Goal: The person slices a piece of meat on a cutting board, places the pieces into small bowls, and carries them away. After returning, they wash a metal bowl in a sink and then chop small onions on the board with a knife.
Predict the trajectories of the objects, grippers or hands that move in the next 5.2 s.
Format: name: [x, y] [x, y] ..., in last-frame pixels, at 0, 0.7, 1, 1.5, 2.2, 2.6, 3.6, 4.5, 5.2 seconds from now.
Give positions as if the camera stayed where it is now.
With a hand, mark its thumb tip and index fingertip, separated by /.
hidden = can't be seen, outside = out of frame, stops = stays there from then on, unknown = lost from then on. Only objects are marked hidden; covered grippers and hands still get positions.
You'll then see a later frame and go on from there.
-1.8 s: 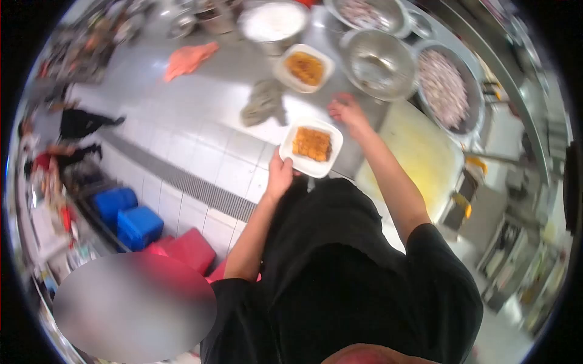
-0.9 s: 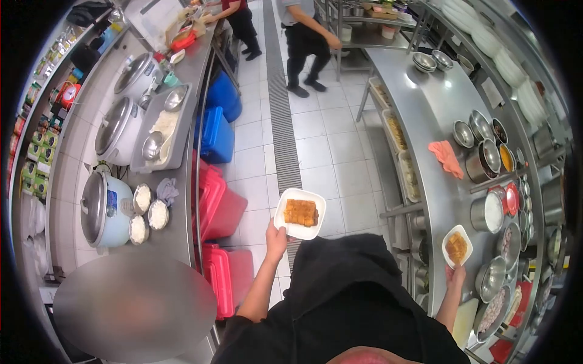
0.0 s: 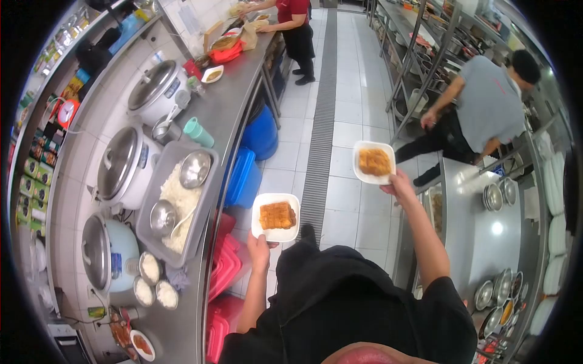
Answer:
white square dish with dark golden fried meat: [276, 217] [248, 70] [242, 62] [237, 59] [242, 47] hidden hidden hidden hidden
white square dish with sliced golden meat: [374, 162] [286, 52] [263, 47] [249, 49] [253, 35] hidden hidden hidden hidden
left hand: [262, 235]/[262, 224] [246, 95]/[244, 93] [244, 82]/[239, 83] [241, 75]/[237, 80] [306, 58]/[319, 62] [336, 102]/[342, 112] outside outside outside
right hand: [389, 177]/[385, 168] [299, 60]/[298, 61] [271, 53]/[270, 54] [253, 57]/[256, 59] [316, 67]/[319, 62] [363, 225]/[357, 233] [289, 347]/[289, 352] outside outside

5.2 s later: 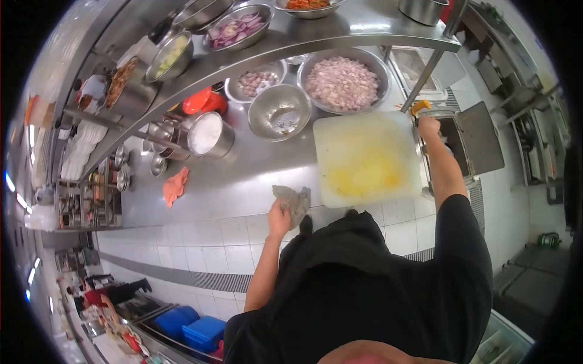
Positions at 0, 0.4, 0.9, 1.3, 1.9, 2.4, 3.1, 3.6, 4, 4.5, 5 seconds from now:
grey wiping cloth: [291, 202] [278, 187] [278, 187] [278, 187] [285, 183] [280, 174] [276, 177] [259, 191] [259, 191] [276, 178] [265, 161]
steel cleaver with dark handle: [424, 135] [446, 125] [399, 208] [391, 181] [400, 215] [393, 203] [356, 191] [264, 172] [274, 166] [350, 204] [322, 166]
empty steel mixing bowl: [279, 113] [279, 113] [254, 148] [188, 196] [174, 196] stops
left hand: [286, 206]/[283, 197] [273, 162]/[254, 157] [243, 172]/[246, 171] [191, 215]/[191, 212] [276, 190]/[271, 174] [282, 180]/[282, 167] [279, 184]/[278, 174] [381, 262]/[384, 263] [374, 273]/[375, 274] [281, 188]/[282, 175] [272, 165]/[267, 155]
right hand: [422, 122]/[423, 122] [468, 127]/[471, 127] [407, 245]/[404, 228] [397, 217]/[392, 195] [401, 250]/[397, 226] [398, 242]/[393, 220] [365, 227]/[357, 207] [295, 192]/[283, 183] [301, 194]/[286, 180] [354, 243]/[350, 221] [328, 196]/[333, 184]

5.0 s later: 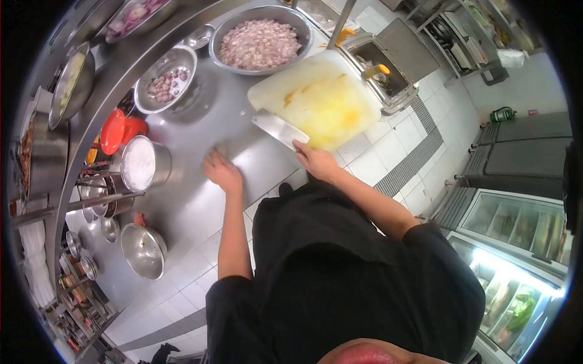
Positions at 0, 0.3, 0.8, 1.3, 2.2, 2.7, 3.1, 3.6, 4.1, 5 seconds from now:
grey wiping cloth: [217, 157] [240, 110] [241, 142] [312, 82] [314, 97] [340, 127] [318, 151] [227, 187] [227, 153] [278, 159]
steel cleaver with dark handle: [280, 130] [310, 105] [297, 110] [411, 115] [422, 145] [416, 112] [319, 113] [315, 143] [349, 97] [357, 53]
left hand: [224, 158]/[215, 150] [250, 119]/[249, 107] [234, 144]/[229, 138] [322, 81]/[322, 73] [316, 110]/[308, 106] [328, 140]/[323, 136] [291, 158]/[295, 140] [214, 202]/[211, 176] [205, 166]/[209, 150] [272, 181]/[273, 170]
right hand: [301, 157]/[299, 144] [316, 133]/[318, 123] [308, 137]/[309, 124] [413, 145]/[420, 129] [428, 156]/[428, 155] [426, 137]/[426, 128] [371, 132]/[361, 121] [361, 151]/[346, 140] [385, 114]/[379, 104] [366, 48]/[360, 42]

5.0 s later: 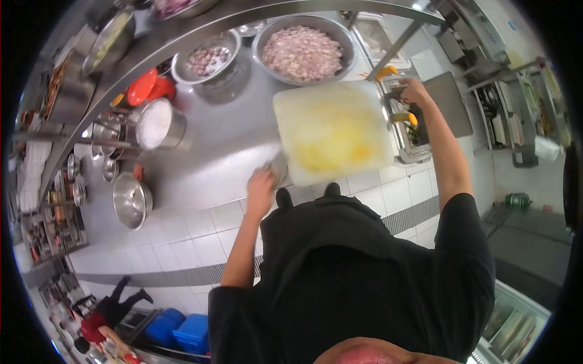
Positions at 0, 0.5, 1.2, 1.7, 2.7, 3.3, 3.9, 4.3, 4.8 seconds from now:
grey wiping cloth: [276, 169] [196, 164] [393, 135] [271, 163] [218, 145] stops
steel bowl with perforated base: [207, 58] [207, 58] [207, 58] [207, 58] [218, 98] [297, 116] [320, 100] [298, 98] [265, 137]
bunch of small peeled onions: [208, 61] [208, 61] [208, 61] [208, 61] [215, 98] [299, 124] [326, 133] [331, 139] [342, 128]
left hand: [266, 186]/[270, 176] [189, 161]/[184, 158] [307, 172]/[304, 157] [268, 143]/[268, 136] [198, 124]/[190, 123] [280, 141]/[279, 144] [299, 130]/[302, 133] [275, 132]/[277, 136] [233, 183]/[224, 169]
right hand: [403, 92]/[400, 84] [406, 118]/[406, 113] [393, 133]/[388, 123] [349, 159]/[349, 137] [378, 134]/[388, 122] [292, 139]/[304, 107] [304, 128]/[305, 113] [316, 136]/[314, 129] [310, 153]/[306, 140]

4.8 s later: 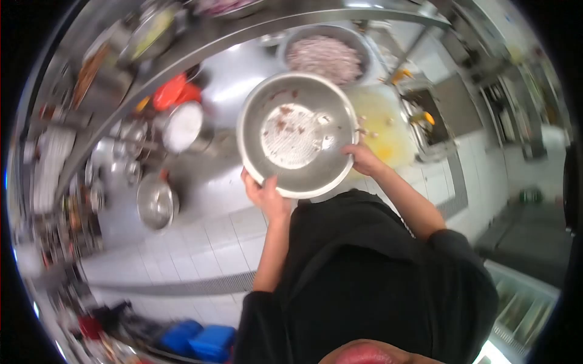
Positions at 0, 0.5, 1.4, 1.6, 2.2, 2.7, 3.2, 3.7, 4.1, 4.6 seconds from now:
steel bowl with perforated base: [298, 135] [426, 168] [505, 165] [520, 146] [515, 93] [475, 43] [468, 5] outside outside outside
left hand: [273, 175]/[264, 161] [386, 183]/[384, 160] [490, 165]/[488, 156] [508, 145]/[505, 138] [509, 95]/[505, 88] [473, 50]/[467, 48] [466, 7]/[461, 6] outside outside outside
right hand: [341, 149]/[335, 138] [438, 203]/[438, 189] [488, 238]/[491, 235] [489, 248]/[489, 248] [501, 196]/[500, 197] [501, 72]/[500, 70] [501, 63]/[503, 66] [484, 37]/[489, 42] [471, 6]/[470, 8] [467, 2]/[469, 6]

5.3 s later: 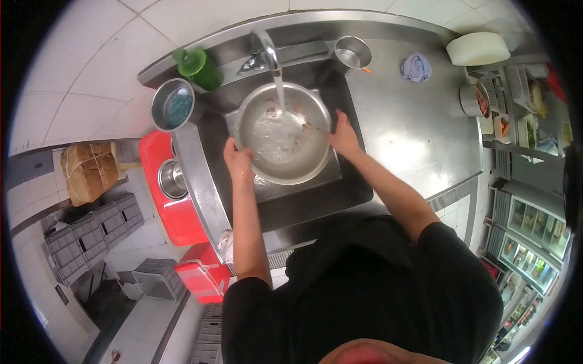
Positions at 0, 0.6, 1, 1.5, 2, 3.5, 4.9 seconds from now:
steel bowl with perforated base: [284, 133] [246, 135] [248, 166] [262, 132] [266, 144] [475, 167] hidden
left hand: [253, 151]/[248, 141] [229, 165]/[225, 170] [229, 180]/[224, 179] [268, 97]/[279, 96] [374, 146]/[373, 144] [363, 179]/[354, 169] [241, 98]/[256, 89]
right hand: [330, 132]/[337, 115] [256, 179]/[244, 165] [271, 139]/[272, 114] [290, 118]/[288, 107] [257, 107]/[248, 105] [474, 176]/[472, 181] [287, 102]/[282, 102]

